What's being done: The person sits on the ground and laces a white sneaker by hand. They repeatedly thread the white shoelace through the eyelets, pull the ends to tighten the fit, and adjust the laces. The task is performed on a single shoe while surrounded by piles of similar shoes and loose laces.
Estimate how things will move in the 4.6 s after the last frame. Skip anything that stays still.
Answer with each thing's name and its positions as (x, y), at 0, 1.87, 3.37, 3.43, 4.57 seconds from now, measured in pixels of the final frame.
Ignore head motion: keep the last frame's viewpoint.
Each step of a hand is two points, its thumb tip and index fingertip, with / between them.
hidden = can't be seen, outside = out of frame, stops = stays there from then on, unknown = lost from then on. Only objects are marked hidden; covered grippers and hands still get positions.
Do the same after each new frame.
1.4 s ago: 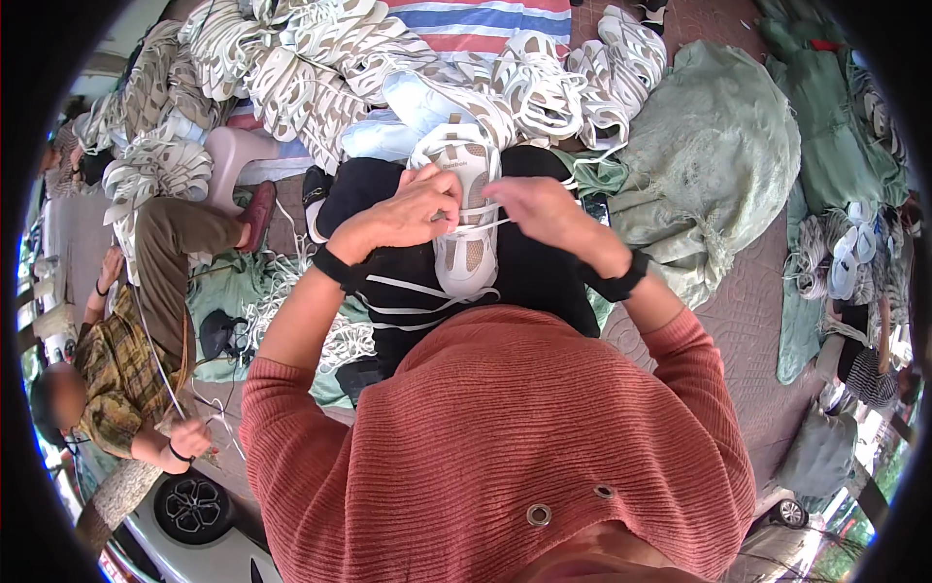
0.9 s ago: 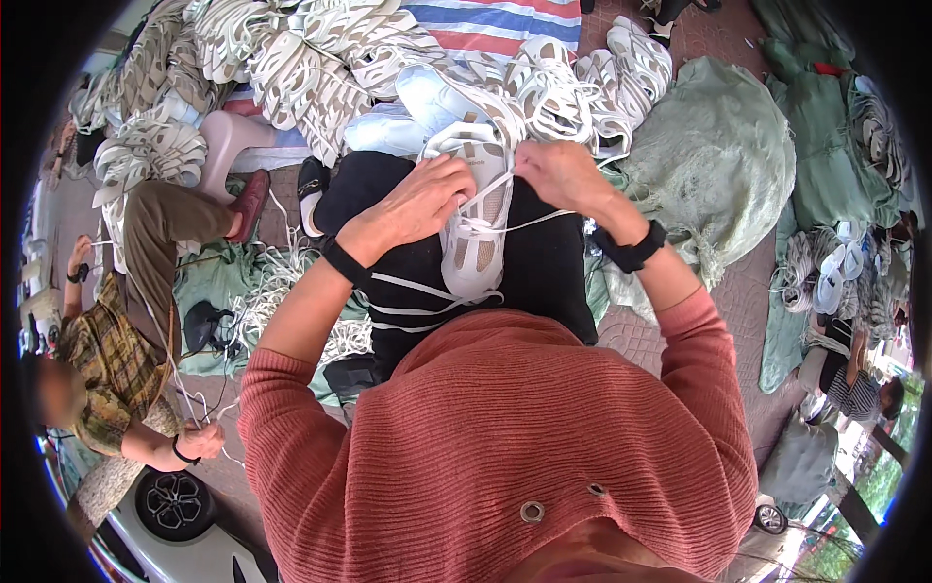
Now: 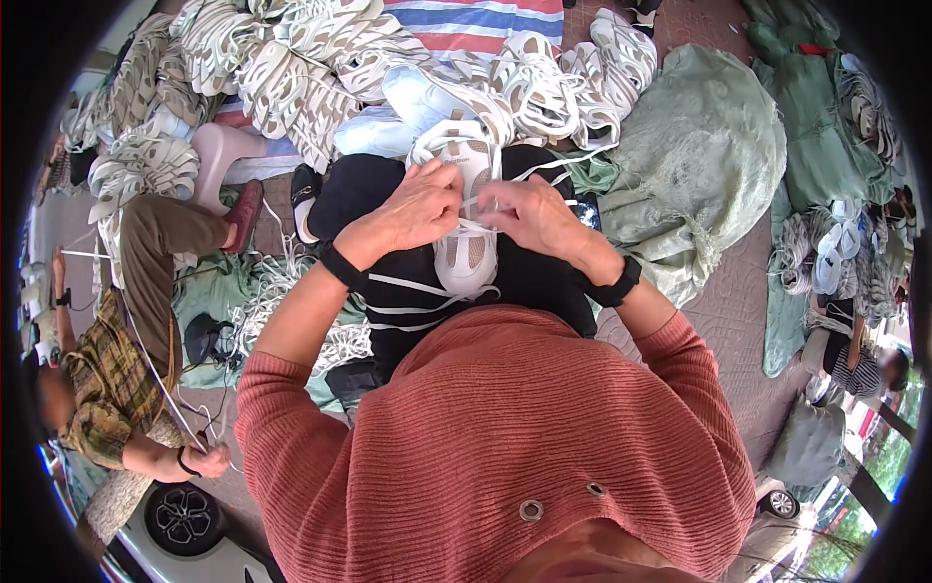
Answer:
white shoelace: (472, 219) (465, 221) (474, 230) (472, 229) (420, 211)
left hand: (446, 216)/(443, 215) (439, 220)/(436, 216) (461, 212)/(469, 201) (464, 214)/(474, 203) unknown
right hand: (488, 220)/(492, 207) (476, 201)/(490, 198) (490, 224)/(490, 227) (488, 227)/(489, 227) (498, 202)/(492, 194)

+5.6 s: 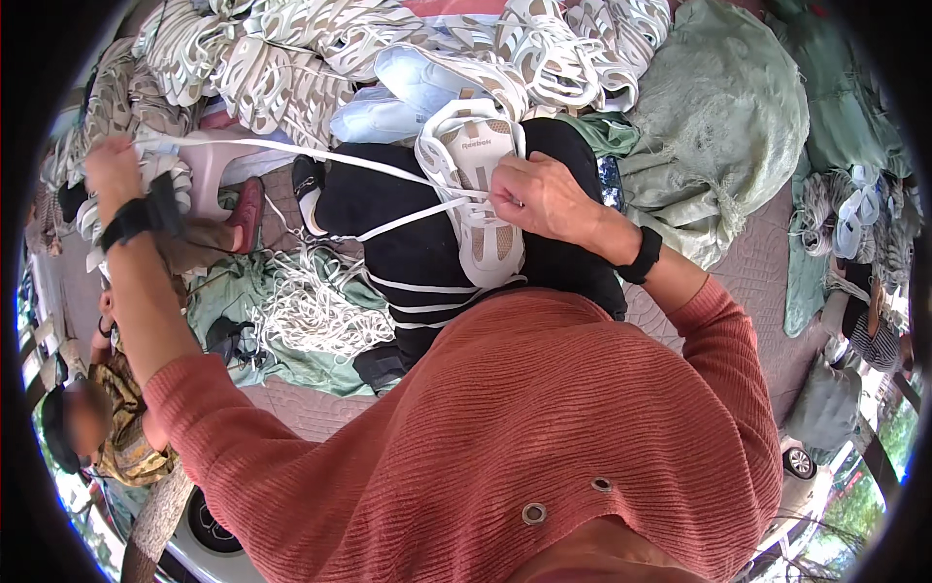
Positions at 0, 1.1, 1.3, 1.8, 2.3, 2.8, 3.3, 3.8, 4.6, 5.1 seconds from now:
white shoelace: (449, 189) (462, 196) (463, 195) (487, 201) (456, 192) (422, 199) (491, 201) (482, 197) (461, 198) (463, 194)
left hand: (110, 145)/(111, 147) (484, 267)/(508, 249) (481, 269)/(506, 254) (463, 200)/(467, 187) (421, 173)/(418, 187) (134, 239)/(138, 219) (149, 325)/(147, 317) (272, 217)/(264, 202) (452, 195)/(450, 204) (449, 205)/(437, 204)
right hand: (500, 203)/(508, 197) (488, 190)/(492, 189) (493, 191)/(495, 188) (520, 206)/(509, 189) (490, 222)/(470, 207) (566, 135)/(540, 126) (795, 198)/(797, 194) (772, 225)/(772, 218) (474, 183)/(466, 184) (466, 198)/(463, 189)

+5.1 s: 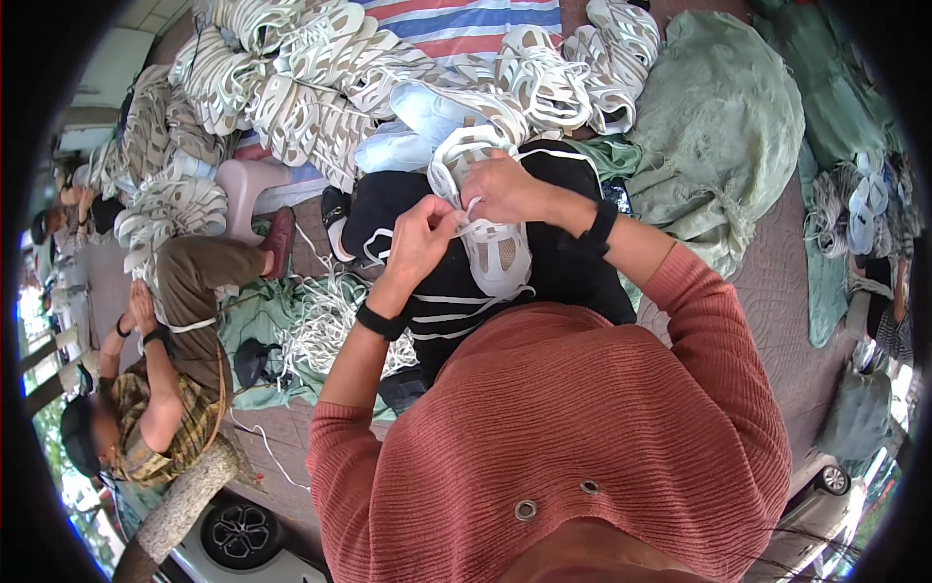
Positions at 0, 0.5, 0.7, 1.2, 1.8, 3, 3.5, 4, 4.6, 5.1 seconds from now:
white shoelace: (472, 213) (494, 211) (504, 201) (500, 207) (495, 214) (491, 211) (485, 213) (490, 214) (489, 216) (490, 223)
left hand: (460, 223)/(449, 223) (451, 209)/(450, 201) (471, 213)/(472, 202) (473, 209)/(474, 201) (468, 226)/(472, 220) (464, 232)/(457, 224) (460, 234)/(454, 223) (472, 239)/(474, 230) (467, 238)/(462, 228) (471, 241)/(471, 232)
right hand: (475, 216)/(472, 208) (743, 69)/(728, 49) (831, 126)/(825, 111) (700, 93)/(686, 87) (522, 215)/(524, 204) (517, 233)/(511, 223) stops

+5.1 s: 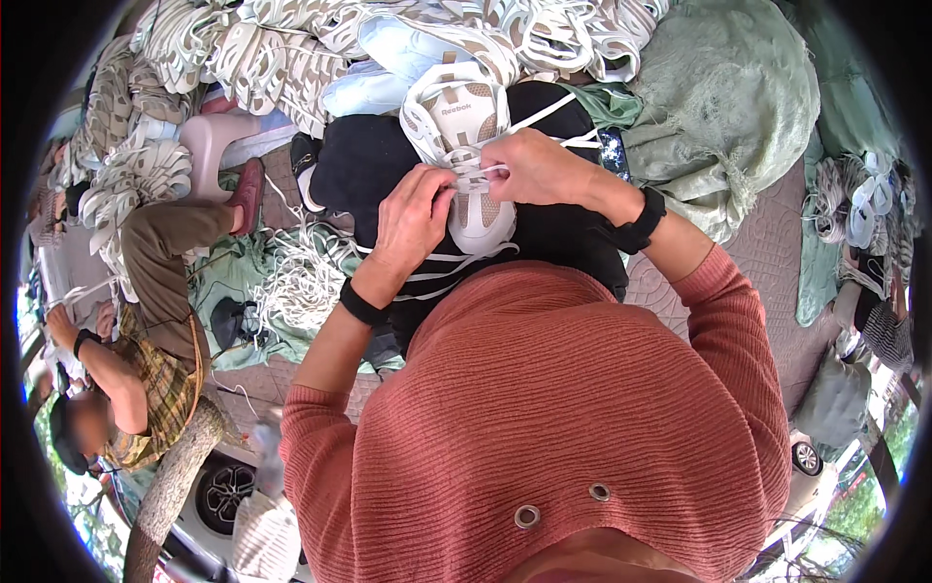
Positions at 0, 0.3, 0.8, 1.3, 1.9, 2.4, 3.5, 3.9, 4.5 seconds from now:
white shoelace: (470, 171) (472, 167) (471, 167) (475, 161) (472, 163) (465, 168) (469, 168) (472, 166) (482, 154)
left hand: (449, 190)/(448, 181) (449, 189)/(446, 178) (451, 189)/(449, 179) (456, 184)/(455, 177) (439, 188)/(438, 178) (450, 190)/(441, 170) (476, 232)/(488, 195) (471, 239)/(498, 203) (445, 167)/(446, 153)
right hand: (498, 184)/(500, 174) (500, 183)/(496, 169) (497, 179)/(495, 172) (509, 156)/(504, 161) (511, 162)/(508, 165) (492, 170)/(492, 159) (497, 155)/(504, 149) (500, 167)/(503, 159) (514, 103)/(509, 88)

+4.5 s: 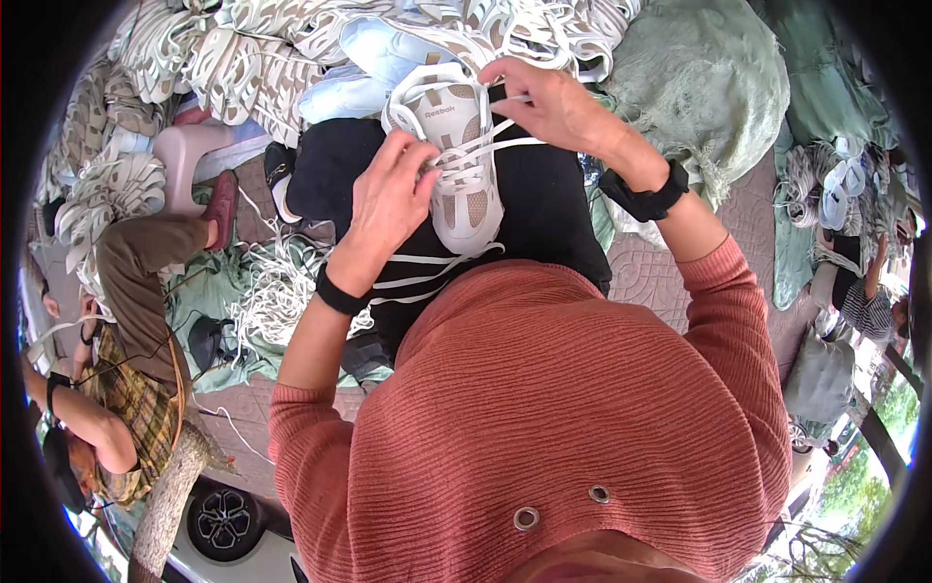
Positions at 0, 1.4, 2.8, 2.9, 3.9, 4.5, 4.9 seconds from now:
white shoelace: (466, 154) (458, 163) (463, 165) (462, 164) (465, 164) (410, 152) (406, 153)
left hand: (428, 170)/(430, 155) (426, 167)/(428, 150) (432, 126)/(428, 125) (379, 109)/(385, 108) (451, 164)/(462, 145) unknown
right hand: (498, 104)/(492, 88) (466, 130)/(469, 115) (507, 126)/(493, 119) (505, 129)/(496, 122) (483, 153)/(479, 123) (479, 133)/(465, 103) (481, 135)/(469, 117)

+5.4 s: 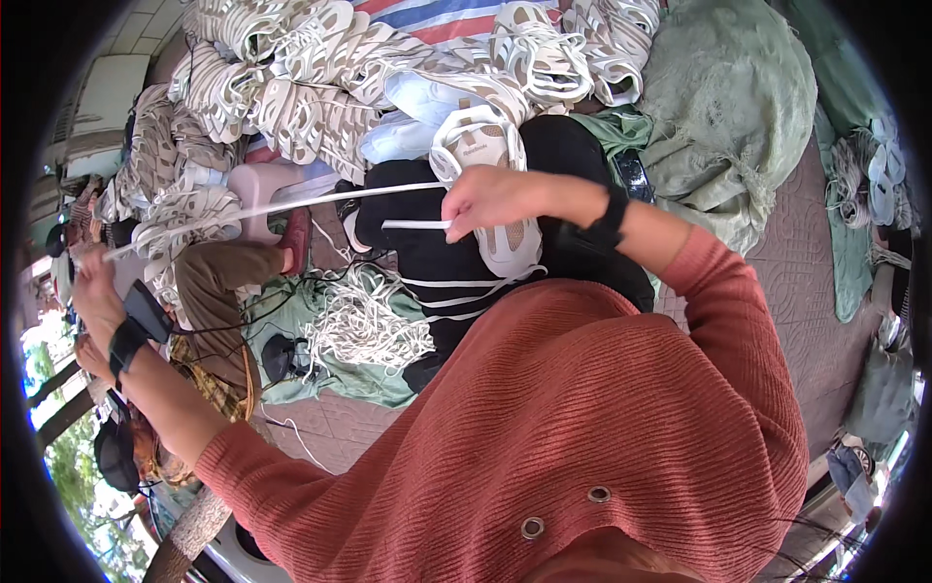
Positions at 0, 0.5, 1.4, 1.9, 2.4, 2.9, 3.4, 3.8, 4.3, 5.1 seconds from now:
white shoelace: (444, 201) (495, 186) (490, 192) (487, 199) (502, 185) (506, 181) (493, 195) (491, 195) (506, 179) (491, 193)
left hand: (100, 258)/(99, 265) (258, 283)/(258, 269) (469, 191)/(461, 189) (464, 210)/(456, 201) (444, 182)/(441, 177) (475, 182)/(472, 166) (473, 193)/(468, 183) (462, 191)/(459, 184) (483, 178)/(478, 160) (412, 197)/(402, 196)
right hand: (459, 234)/(464, 228) (794, 142)/(791, 133) (480, 167)/(472, 163) (480, 186)/(479, 185) (751, 56)/(744, 40) (643, 112)/(629, 104) (504, 176)/(509, 163) (500, 168)/(508, 156) (534, 123)/(539, 116) (527, 175)/(525, 173)

